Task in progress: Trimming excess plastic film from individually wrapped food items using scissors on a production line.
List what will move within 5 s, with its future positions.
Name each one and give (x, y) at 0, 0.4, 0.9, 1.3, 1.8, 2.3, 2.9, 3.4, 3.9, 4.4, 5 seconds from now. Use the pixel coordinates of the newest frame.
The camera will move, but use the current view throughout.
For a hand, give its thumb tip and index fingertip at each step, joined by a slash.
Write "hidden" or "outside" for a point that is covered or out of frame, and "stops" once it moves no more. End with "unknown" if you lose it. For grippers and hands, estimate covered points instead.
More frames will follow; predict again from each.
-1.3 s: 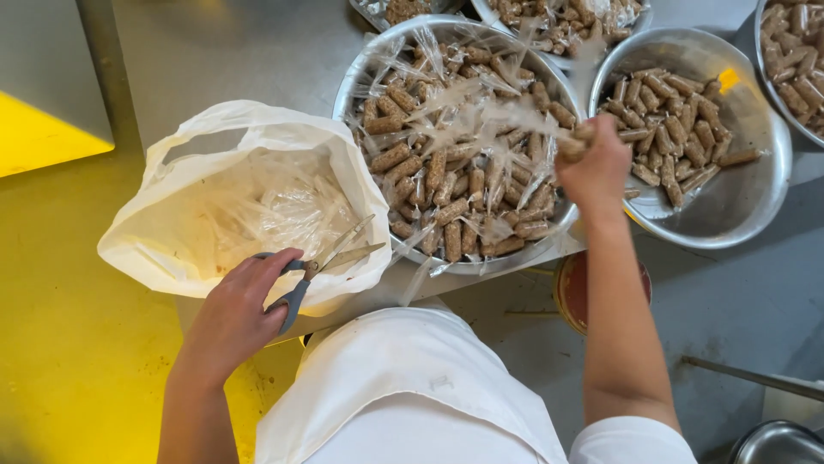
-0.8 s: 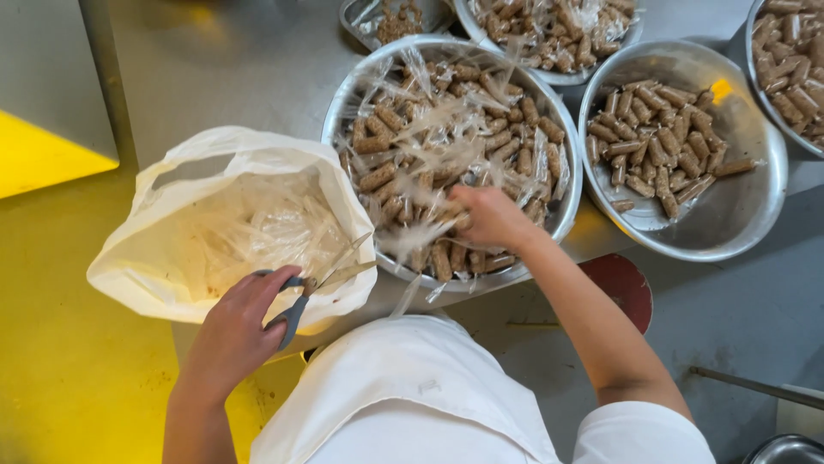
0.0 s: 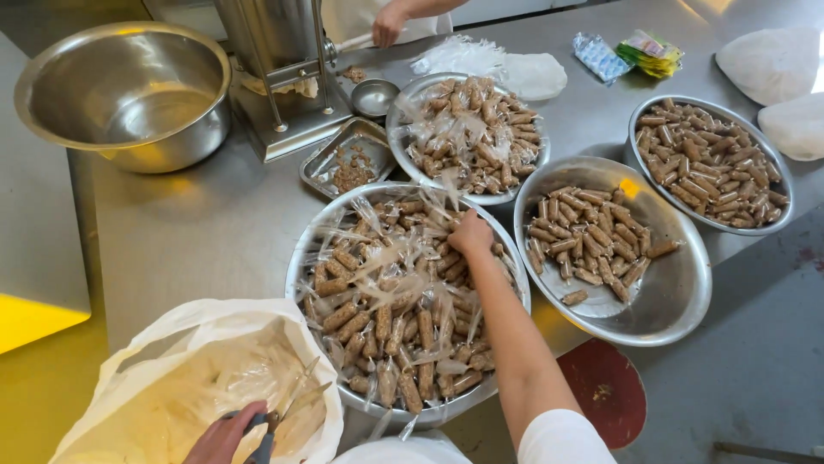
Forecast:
grey-handled scissors: (273, 420) (245, 459) outside outside outside outside outside outside outside outside outside
bunch of film-wrapped sausages: (456, 227) (450, 222) (292, 367) (283, 375) (277, 395) (265, 404) (273, 395) (284, 408) (255, 354) (259, 361) (282, 351)
left hand: outside/(266, 404) outside/(258, 432) outside outside outside outside outside outside outside outside outside
right hand: (454, 237)/(469, 220) (431, 243)/(440, 223) (285, 407)/(281, 359) (288, 403)/(275, 367) (289, 388)/(264, 378) (282, 391)/(248, 391) (289, 408)/(271, 382) (302, 412)/(289, 395) (254, 339)/(244, 327) (260, 351)/(250, 337) (267, 354)/(270, 336)

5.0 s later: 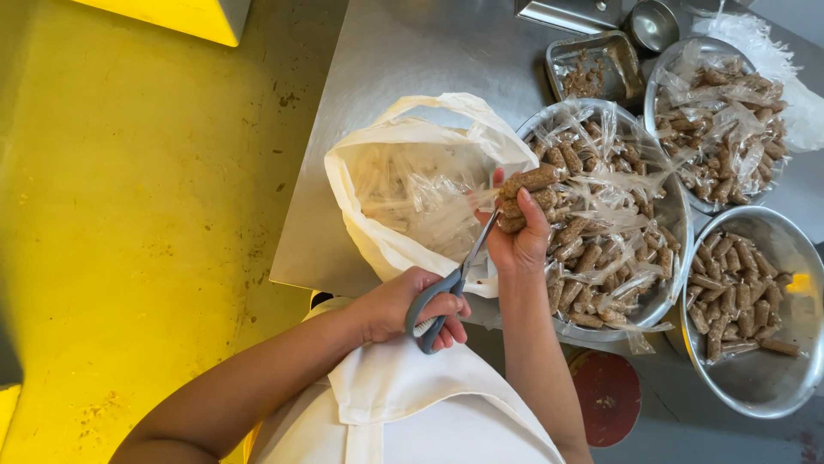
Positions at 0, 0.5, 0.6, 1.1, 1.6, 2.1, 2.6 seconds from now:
grey-handled scissors: (457, 278) (455, 268) (449, 267) (436, 268) (418, 280) (412, 275) (392, 257)
bunch of film-wrapped sausages: (528, 197) (520, 208) (524, 207) (523, 215) (488, 208) (475, 207) (694, 257)
left hand: (466, 303)/(464, 318) (465, 289)/(465, 307) (458, 288)/(458, 305) (444, 288)/(442, 303) (415, 314)/(403, 301) (413, 303)/(412, 300) (399, 280)/(397, 281)
right hand: (520, 190)/(522, 178) (510, 199)/(518, 189) (513, 199)/(521, 189) (508, 209)/(520, 196) (474, 215)/(491, 195) (468, 220)/(484, 197) (673, 246)/(695, 259)

